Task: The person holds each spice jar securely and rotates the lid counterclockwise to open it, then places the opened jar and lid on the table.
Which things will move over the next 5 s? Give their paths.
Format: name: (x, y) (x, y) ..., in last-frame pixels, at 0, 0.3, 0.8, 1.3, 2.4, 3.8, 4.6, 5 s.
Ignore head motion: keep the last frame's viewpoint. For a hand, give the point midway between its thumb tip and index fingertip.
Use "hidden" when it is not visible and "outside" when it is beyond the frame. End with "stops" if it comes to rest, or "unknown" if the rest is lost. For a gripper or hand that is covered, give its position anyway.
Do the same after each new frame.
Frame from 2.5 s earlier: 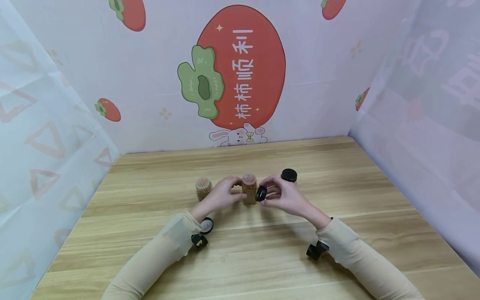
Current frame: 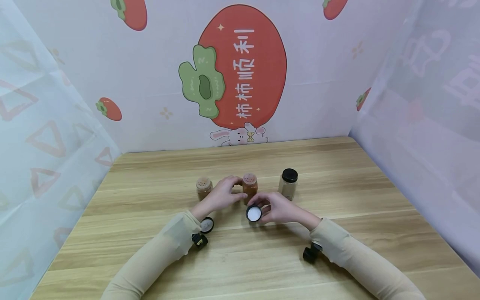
right hand: (253, 216) (253, 218) (253, 222) (252, 221) (254, 222) (259, 217) (274, 214) (282, 211)

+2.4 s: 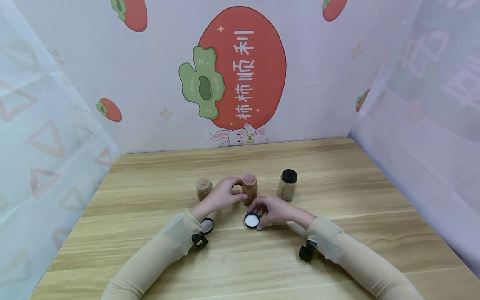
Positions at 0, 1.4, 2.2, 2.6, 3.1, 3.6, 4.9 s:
left hand: (246, 190) (243, 190) (244, 201) (252, 206) (266, 205) (276, 201) (283, 183)
right hand: (254, 222) (259, 218) (274, 214) (281, 212) (289, 208) (298, 201) (295, 178)

